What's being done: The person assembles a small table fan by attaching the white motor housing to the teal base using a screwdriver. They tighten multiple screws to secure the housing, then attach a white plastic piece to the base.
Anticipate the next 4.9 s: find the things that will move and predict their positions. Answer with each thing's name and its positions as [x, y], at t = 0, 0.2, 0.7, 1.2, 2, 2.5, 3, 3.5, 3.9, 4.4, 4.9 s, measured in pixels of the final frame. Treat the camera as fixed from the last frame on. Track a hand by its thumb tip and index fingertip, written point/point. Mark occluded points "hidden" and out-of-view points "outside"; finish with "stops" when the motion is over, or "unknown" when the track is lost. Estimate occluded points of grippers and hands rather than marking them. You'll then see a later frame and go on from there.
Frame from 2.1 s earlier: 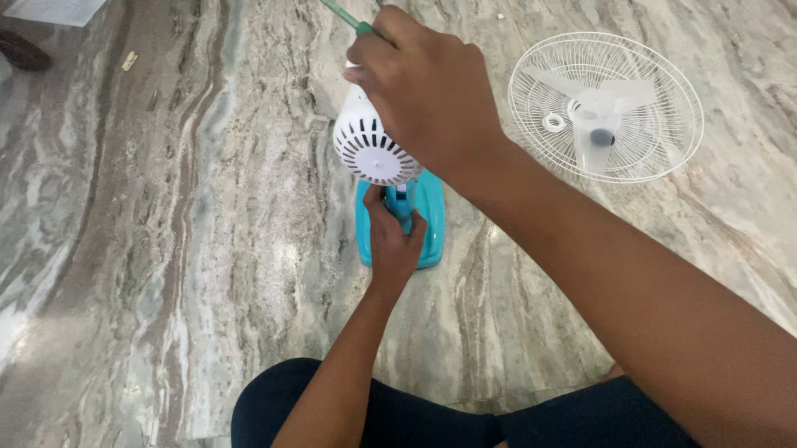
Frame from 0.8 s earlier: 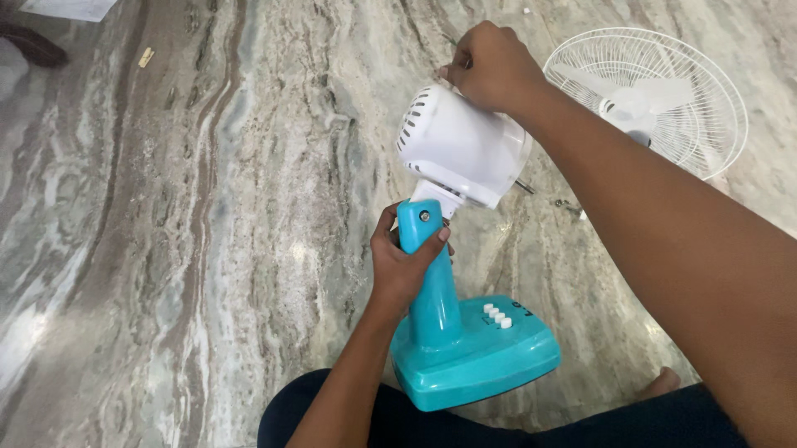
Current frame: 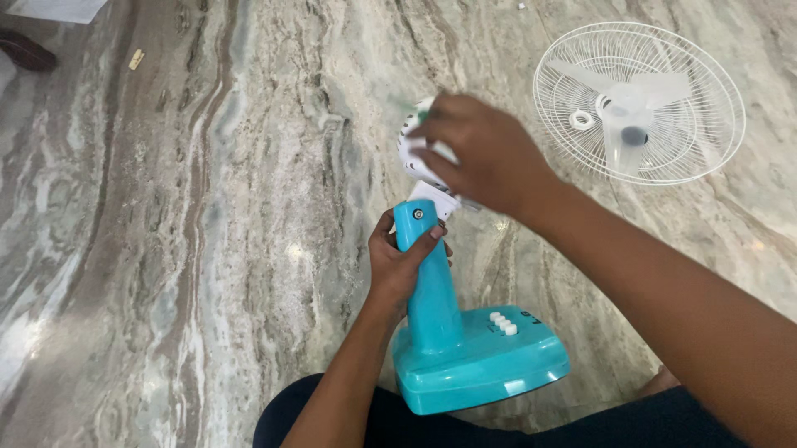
teal and white table fan body: [426, 234] [424, 232] [414, 228] [407, 223] [405, 223] [401, 223] [396, 225] [383, 220] [354, 208] [352, 205] [359, 199]
green-handled screwdriver: [420, 113] [415, 188] [415, 188] [449, 206] [439, 211] [443, 200] [405, 210] [400, 209] [369, 215] [369, 225] [388, 216]
left hand: [441, 230]/[423, 214] [441, 227]/[424, 212] [430, 225]/[416, 208] [425, 221]/[403, 210] [422, 220]/[399, 209] [421, 221]/[393, 209] [416, 226]/[392, 209] [401, 215]/[374, 201] [378, 210]/[333, 192] [385, 211]/[338, 191] [379, 202]/[340, 189]
right hand: [424, 158]/[421, 148] [440, 226]/[418, 208] [430, 223]/[418, 212] [443, 218]/[427, 198] [426, 222]/[419, 205] [423, 204]/[422, 200] [411, 220]/[397, 209] [390, 217]/[391, 208] [370, 217]/[360, 199] [364, 213]/[368, 202] [368, 206]/[376, 199]

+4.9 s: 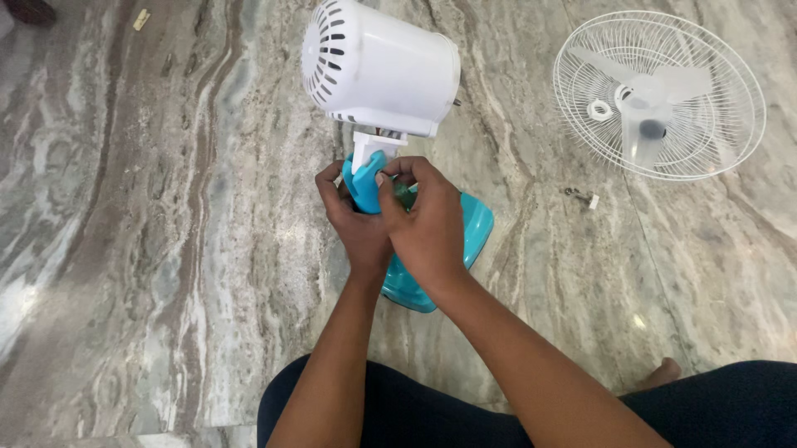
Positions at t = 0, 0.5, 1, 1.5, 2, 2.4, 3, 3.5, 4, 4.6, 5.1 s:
teal and white table fan body: [370, 172] [375, 172] [376, 170] [372, 167] [399, 169] [398, 166] [409, 164] stops
green-handled screwdriver: [402, 190] [405, 192] [394, 193] [406, 183] [427, 190] [463, 193] [489, 188] [481, 186] [488, 190] [495, 205] [467, 204]
left hand: [391, 176]/[351, 161] [395, 177]/[357, 161] [397, 179]/[359, 166] [403, 176]/[354, 158] [418, 185]/[375, 157] [416, 184]/[382, 155] [401, 182]/[387, 148] [404, 182]/[391, 154] [420, 190]/[388, 153] [423, 186]/[392, 156] [422, 183]/[395, 153]
right hand: [382, 179]/[390, 172] [391, 186]/[395, 172] [385, 190]/[404, 177] [384, 186]/[396, 183] [399, 192]/[413, 181] [434, 186]/[449, 167] [517, 127]/[478, 135] [484, 131]/[470, 123] [469, 122]/[469, 117] [457, 151]/[481, 118] [436, 208]/[447, 199]

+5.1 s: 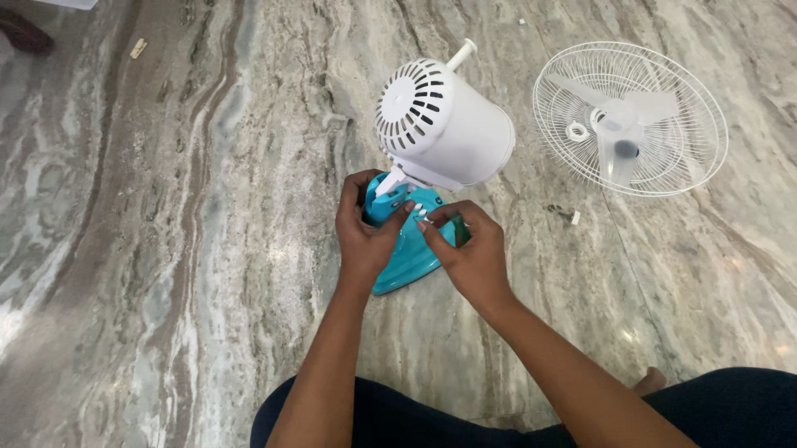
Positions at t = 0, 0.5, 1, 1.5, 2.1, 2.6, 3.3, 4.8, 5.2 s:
teal and white table fan body: [398, 184] [393, 187] [394, 187] [395, 184] [391, 185] [391, 184] [390, 190] [381, 192] [380, 193]
green-handled screwdriver: [453, 225] [432, 215] [436, 209] [422, 209] [411, 215] [425, 216] [441, 216] [400, 219] [401, 220]
left hand: [410, 205]/[385, 178] [409, 211]/[379, 188] [408, 209]/[376, 186] [407, 204]/[377, 186] [405, 205]/[374, 186] [406, 213]/[372, 185] [412, 217]/[399, 194] [392, 211]/[362, 192] [392, 211]/[363, 193]
right hand: [424, 229]/[434, 220] [410, 214]/[413, 204] [409, 207]/[411, 205] [408, 211]/[418, 203] [405, 216]/[413, 199] [404, 216]/[411, 206] [433, 224]/[424, 221] [390, 218]/[400, 210] [386, 221]/[396, 215]

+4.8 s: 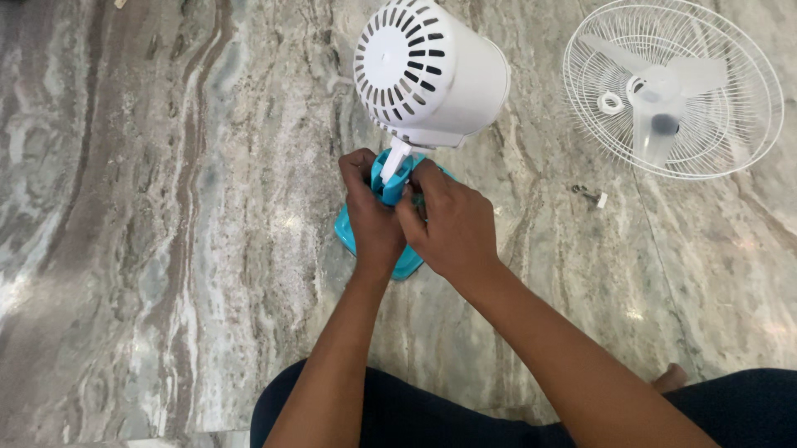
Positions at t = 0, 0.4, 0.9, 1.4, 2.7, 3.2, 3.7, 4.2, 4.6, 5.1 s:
teal and white table fan body: [396, 162] [395, 163] [420, 159] [460, 152] [407, 166] [383, 171] stops
green-handled screwdriver: [417, 194] [418, 194] [453, 189] [521, 162] [552, 177] [436, 163] [418, 157] [402, 151] [400, 153] [420, 157]
left hand: [407, 183]/[376, 161] [408, 183]/[376, 162] [440, 190]/[389, 149] [463, 214]/[444, 152] [465, 188]/[425, 155] [433, 177]/[403, 163] [434, 172]/[402, 163] [435, 178]/[395, 153] [419, 169]/[388, 147] [429, 183]/[390, 158]
right hand: [406, 192]/[417, 184] [401, 196]/[413, 188] [405, 188]/[438, 155] [482, 172]/[475, 136] [529, 174]/[514, 162] [442, 179]/[440, 157] [429, 177]/[426, 156] [432, 180]/[415, 156] [412, 175]/[421, 171] [417, 170]/[424, 150]

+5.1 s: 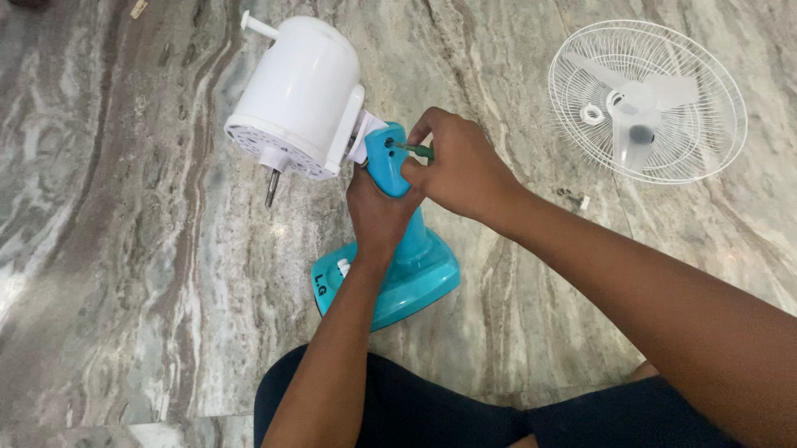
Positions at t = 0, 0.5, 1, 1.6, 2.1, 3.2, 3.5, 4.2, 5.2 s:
left hand: [425, 176]/[389, 153] [418, 169]/[390, 154] [423, 173]/[392, 153] [416, 161]/[390, 152] [428, 170]/[393, 154] [429, 177]/[387, 149] [429, 180]/[390, 148] [419, 161]/[392, 150] [421, 166]/[393, 155]
right hand: [414, 161]/[421, 144] [409, 164]/[420, 165] [420, 171]/[424, 157] [405, 160]/[418, 172] [408, 158]/[400, 172] [411, 154]/[413, 171] [413, 159]/[409, 166] [411, 157]/[419, 171] [412, 165]/[421, 177]

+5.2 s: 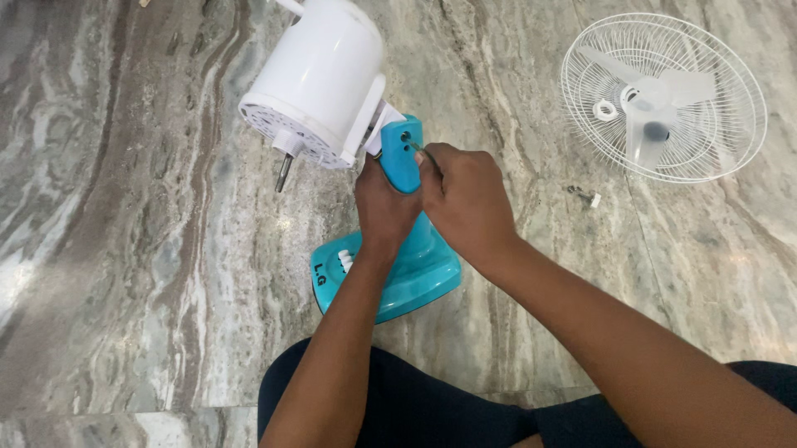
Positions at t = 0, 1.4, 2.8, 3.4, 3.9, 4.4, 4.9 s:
teal and white table fan body: [397, 158] [396, 156] [396, 159] [414, 155] [387, 134] [391, 134] [467, 134]
green-handled screwdriver: [423, 153] [427, 152] [434, 180] [515, 217] [521, 233] [519, 196] [534, 178]
left hand: [428, 158]/[399, 146] [431, 179]/[396, 144] [438, 189]/[409, 153] [411, 211]/[418, 157] [405, 144]/[358, 125] [408, 143]/[364, 132] [481, 152]/[443, 122]
right hand: [419, 156]/[428, 169] [435, 148]/[423, 169] [440, 171]/[437, 204] [498, 215]/[503, 242] [503, 238]/[530, 250] [512, 204]/[513, 206] [538, 186]/[526, 166]

